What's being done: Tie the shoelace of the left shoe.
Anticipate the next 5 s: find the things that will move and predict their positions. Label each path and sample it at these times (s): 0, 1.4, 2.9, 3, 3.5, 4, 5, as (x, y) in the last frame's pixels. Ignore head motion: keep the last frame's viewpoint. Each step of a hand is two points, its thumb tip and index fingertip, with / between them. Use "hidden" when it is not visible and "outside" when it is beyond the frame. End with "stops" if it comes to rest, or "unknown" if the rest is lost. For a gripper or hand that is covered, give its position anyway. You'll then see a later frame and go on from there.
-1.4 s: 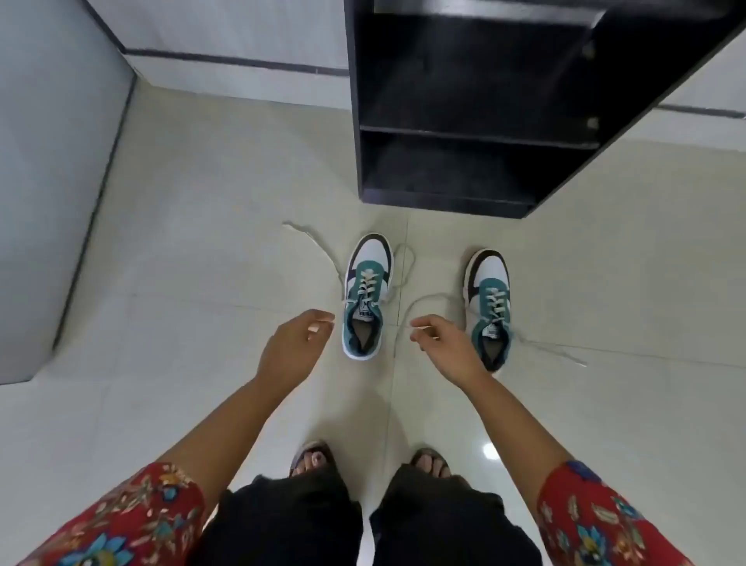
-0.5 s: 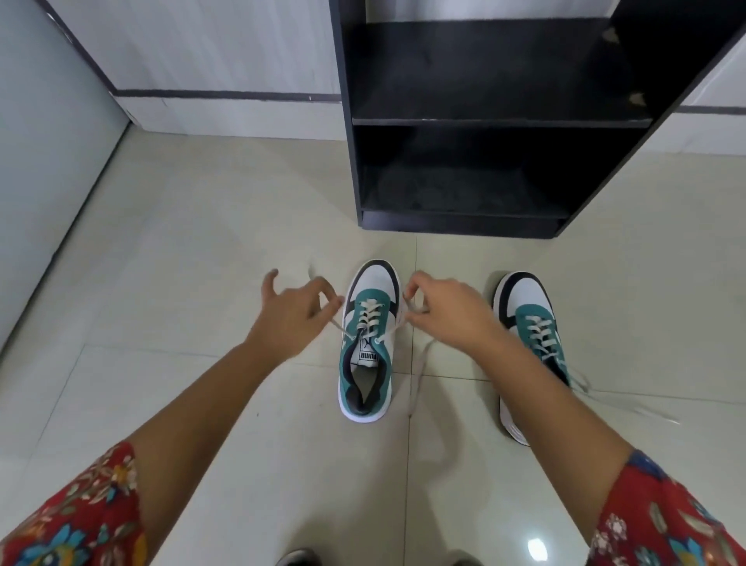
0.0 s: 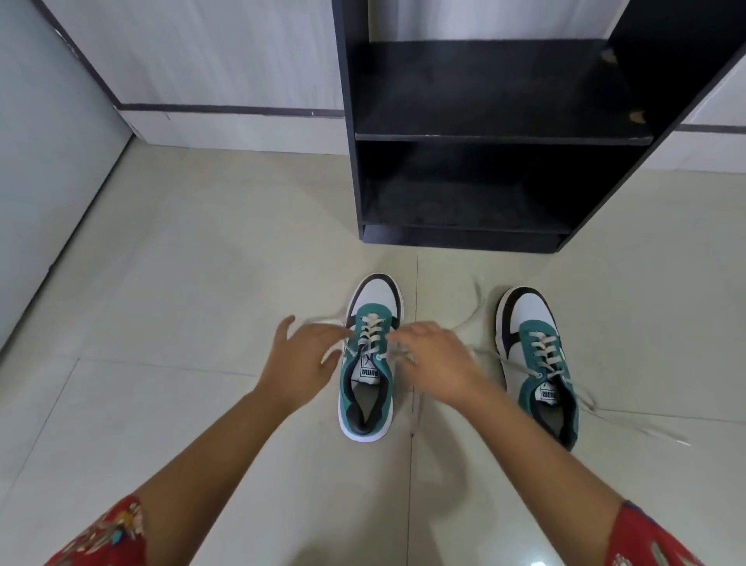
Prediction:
left hand: (338, 349)/(354, 331) (352, 333)/(358, 351) (298, 308)/(283, 337) (289, 325)/(275, 344) (349, 355)/(353, 346) (322, 352)/(322, 359) (367, 337)/(372, 318)
right hand: (400, 354)/(388, 334) (383, 342)/(387, 363) (424, 313)/(434, 342) (437, 328)/(467, 348) (373, 365)/(385, 363) (418, 370)/(425, 380) (379, 342)/(384, 332)

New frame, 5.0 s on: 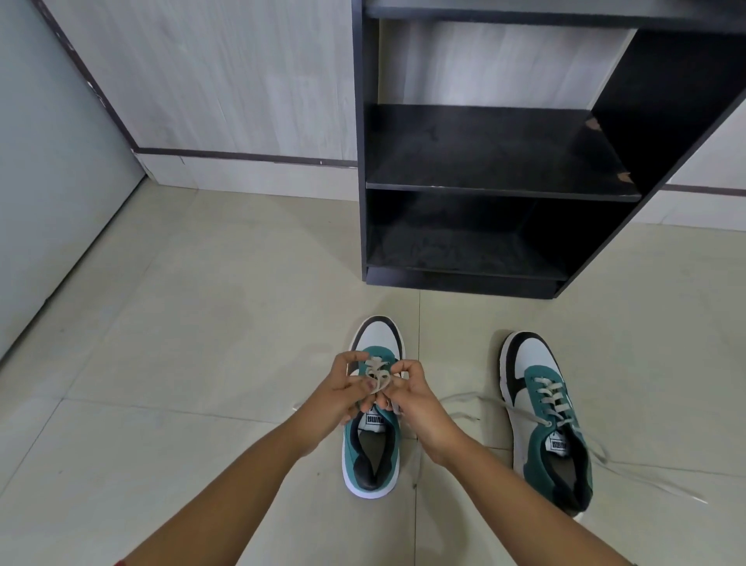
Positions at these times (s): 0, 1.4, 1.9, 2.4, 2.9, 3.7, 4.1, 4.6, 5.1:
teal and white sneaker with laces: (373, 406) (375, 417) (375, 418) (375, 417) (376, 417) (377, 418) (377, 418) (373, 424) (373, 424)
left hand: (375, 380)/(379, 361) (369, 395)/(353, 392) (347, 393)/(340, 397) (349, 429)/(350, 379) (337, 393)/(332, 423) (352, 404)/(347, 410) (327, 404)/(333, 428) (363, 389)/(383, 393) (373, 390)/(366, 400)
right hand: (385, 385)/(390, 375) (366, 406)/(377, 420) (401, 407)/(395, 423) (385, 417)/(387, 410) (398, 441)/(410, 442) (405, 389)/(406, 388) (406, 421)/(409, 429) (382, 392)/(370, 394) (384, 396)/(382, 400)

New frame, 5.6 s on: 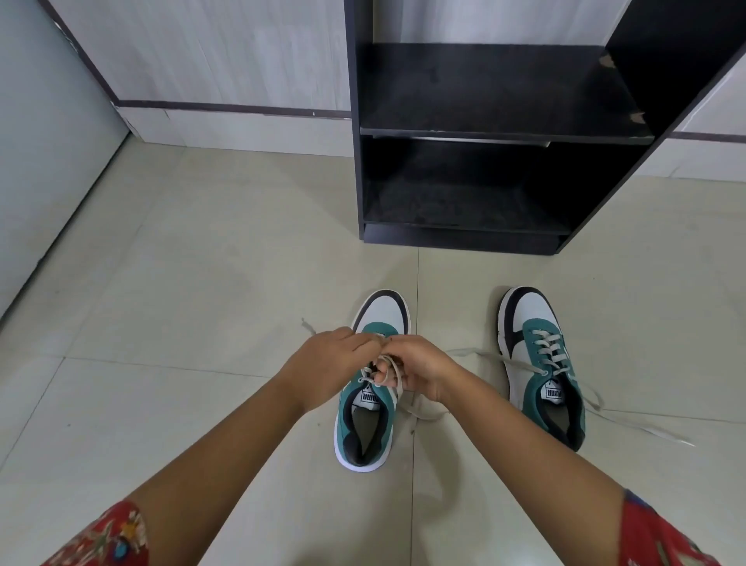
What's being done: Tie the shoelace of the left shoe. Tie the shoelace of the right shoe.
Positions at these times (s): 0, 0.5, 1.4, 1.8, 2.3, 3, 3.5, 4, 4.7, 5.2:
teal and white sneaker with laces: (371, 382) (370, 381) (368, 377) (360, 371) (370, 358) stops
teal and white sneaker with laces: (541, 369) (541, 369) (541, 369) (541, 369) (535, 376) (519, 374) (517, 374) (521, 374) (518, 374) (530, 374)
left hand: (350, 366)/(377, 350) (368, 359)/(351, 357) (322, 355)/(317, 362) (344, 353)/(314, 336) (508, 383)/(512, 371) (496, 352)/(498, 350) (466, 347)/(460, 353) (498, 354)/(480, 373) (508, 351)/(497, 361) (533, 347)/(548, 336)
right hand: (374, 349)/(370, 355) (371, 366)/(372, 384) (421, 373)/(413, 383) (415, 374)/(407, 372) (544, 402)/(558, 372) (542, 382)/(537, 383) (560, 392)/(565, 408) (548, 387)/(554, 425) (537, 362)/(532, 369) (526, 359)/(516, 364)

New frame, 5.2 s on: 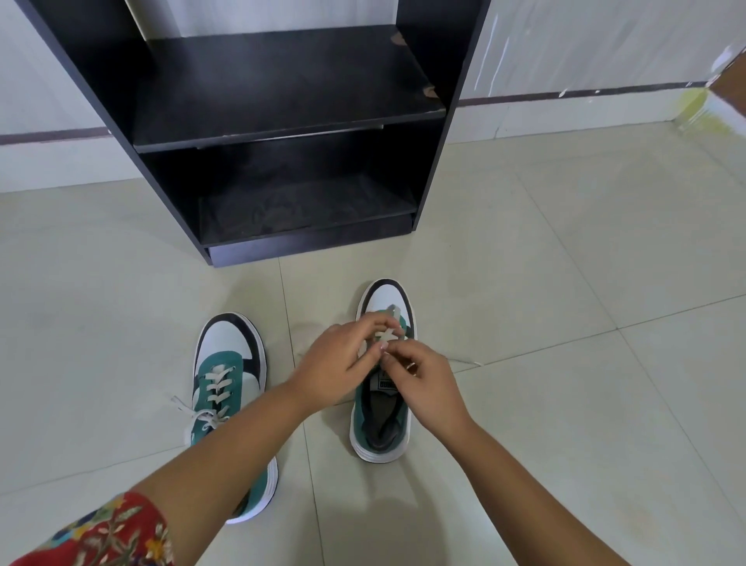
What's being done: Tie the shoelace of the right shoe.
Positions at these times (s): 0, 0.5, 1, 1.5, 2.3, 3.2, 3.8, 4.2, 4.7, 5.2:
left hand: (385, 340)/(397, 324) (370, 323)/(380, 343) (381, 352)/(386, 348) (376, 351)/(376, 347) (317, 361)/(323, 346) (371, 362)/(372, 349) (346, 354)/(348, 361) (363, 341)/(388, 342) (379, 349)/(379, 355) (363, 363)/(375, 361)
right hand: (383, 353)/(374, 362) (376, 366)/(379, 345) (376, 360)/(378, 364) (480, 344)/(488, 357) (434, 380)/(420, 374) (399, 369)/(411, 371) (408, 366)/(410, 384) (391, 353)/(370, 351) (388, 361)/(381, 348) (384, 358)/(385, 367)

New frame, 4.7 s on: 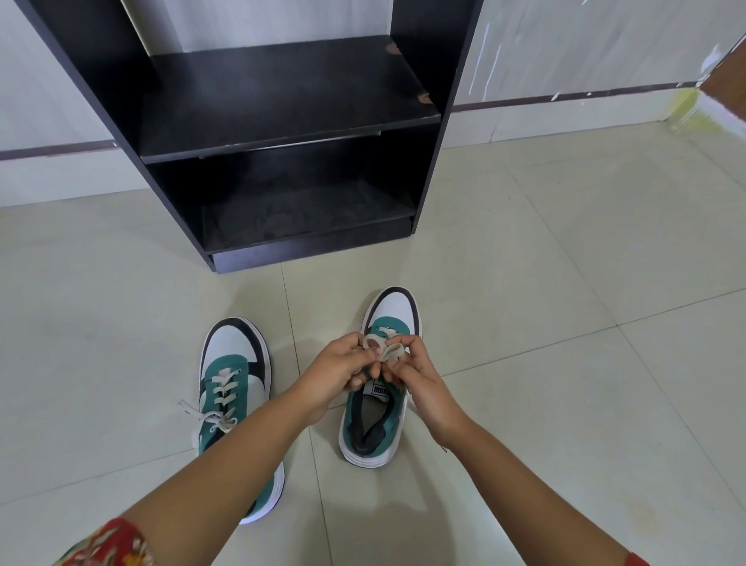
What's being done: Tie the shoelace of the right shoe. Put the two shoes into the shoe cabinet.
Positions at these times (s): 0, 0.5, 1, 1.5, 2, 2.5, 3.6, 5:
teal and white sneaker with laces: (234, 411) (234, 411) (234, 411) (234, 411) (234, 411) (234, 411) (224, 397) outside
teal and white sneaker with laces: (380, 377) (380, 379) (377, 380) (377, 380) (377, 381) (374, 382) (359, 354) outside
left hand: (382, 349)/(381, 354) (366, 363)/(378, 360) (381, 358)/(367, 354) (377, 351)/(367, 355) (344, 357)/(353, 362) (334, 357)/(326, 360) (243, 467)/(207, 484) outside
right hand: (390, 361)/(384, 348) (387, 358)/(388, 366) (397, 339)/(392, 377) (374, 361)/(393, 386) (418, 379)/(401, 392) (423, 390)/(424, 408) (374, 436)/(394, 435) outside

